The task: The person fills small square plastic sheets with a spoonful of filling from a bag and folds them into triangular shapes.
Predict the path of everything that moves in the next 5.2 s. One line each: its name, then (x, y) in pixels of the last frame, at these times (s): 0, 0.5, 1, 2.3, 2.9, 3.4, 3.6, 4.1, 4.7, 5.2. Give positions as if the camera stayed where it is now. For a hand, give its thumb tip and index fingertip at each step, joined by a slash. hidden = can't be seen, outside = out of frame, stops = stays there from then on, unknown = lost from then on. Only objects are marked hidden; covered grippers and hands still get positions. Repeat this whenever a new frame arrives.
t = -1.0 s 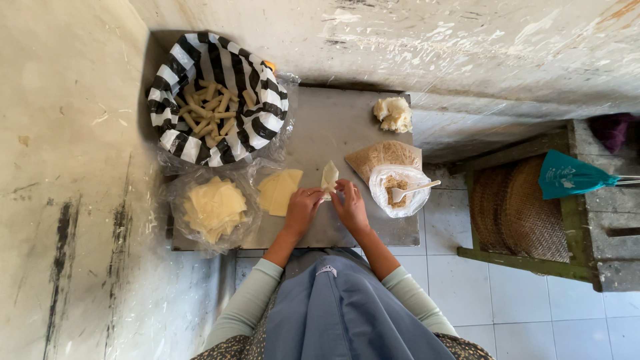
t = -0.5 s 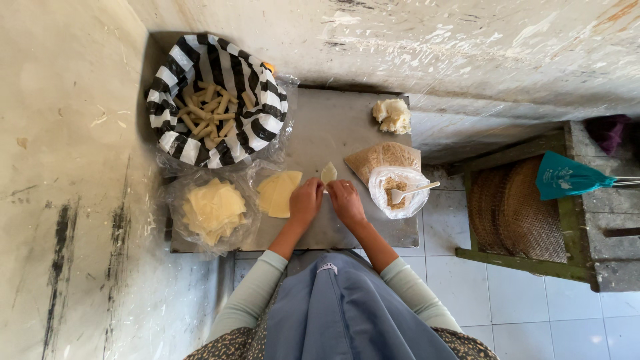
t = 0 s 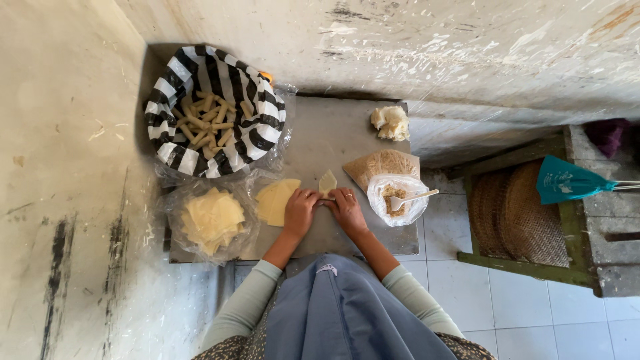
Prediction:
filled pastry wrapper roll: (327, 186) (328, 182) (328, 190) (329, 214) (329, 214) (331, 220) (333, 211) (327, 205) hidden hidden
left hand: (320, 200)/(320, 195) (323, 191)/(319, 189) (325, 196)/(321, 193) (324, 220)/(315, 208) (323, 221)/(320, 218) (318, 217)/(308, 203) (312, 215)/(301, 202) (287, 217)/(273, 207) (285, 217)/(271, 212) (287, 216)/(273, 214)
right hand: (329, 202)/(332, 195) (331, 193)/(333, 189) (332, 196)/(333, 194) (333, 221)/(335, 217) (334, 219)/(333, 217) (344, 238)/(337, 218) (350, 222)/(341, 199) (333, 208)/(333, 195) (291, 215)/(287, 210) (302, 193)/(300, 194)

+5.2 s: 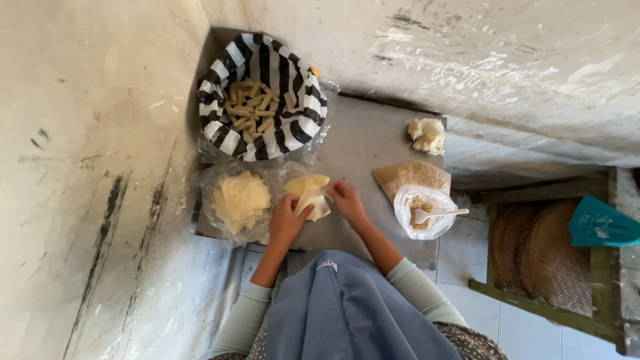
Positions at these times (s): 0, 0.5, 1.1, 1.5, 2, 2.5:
thin translucent triangular wrapper: (314, 194) (353, 173) (351, 164) (352, 164) (355, 156) (355, 156)
pale yellow triangular wrapper: (313, 207) (313, 198) (312, 200) (320, 198) (334, 183) (346, 179)
left hand: (310, 208)/(296, 203) (310, 207)/(302, 205) (309, 208)/(308, 193) (315, 196)/(317, 191) (330, 190)/(332, 173) (335, 172)/(340, 167)
right hand: (328, 189)/(325, 189) (352, 180)/(348, 174) (353, 174)/(350, 166) (361, 171)/(366, 166) (343, 172)/(336, 175) (362, 169)/(362, 161)

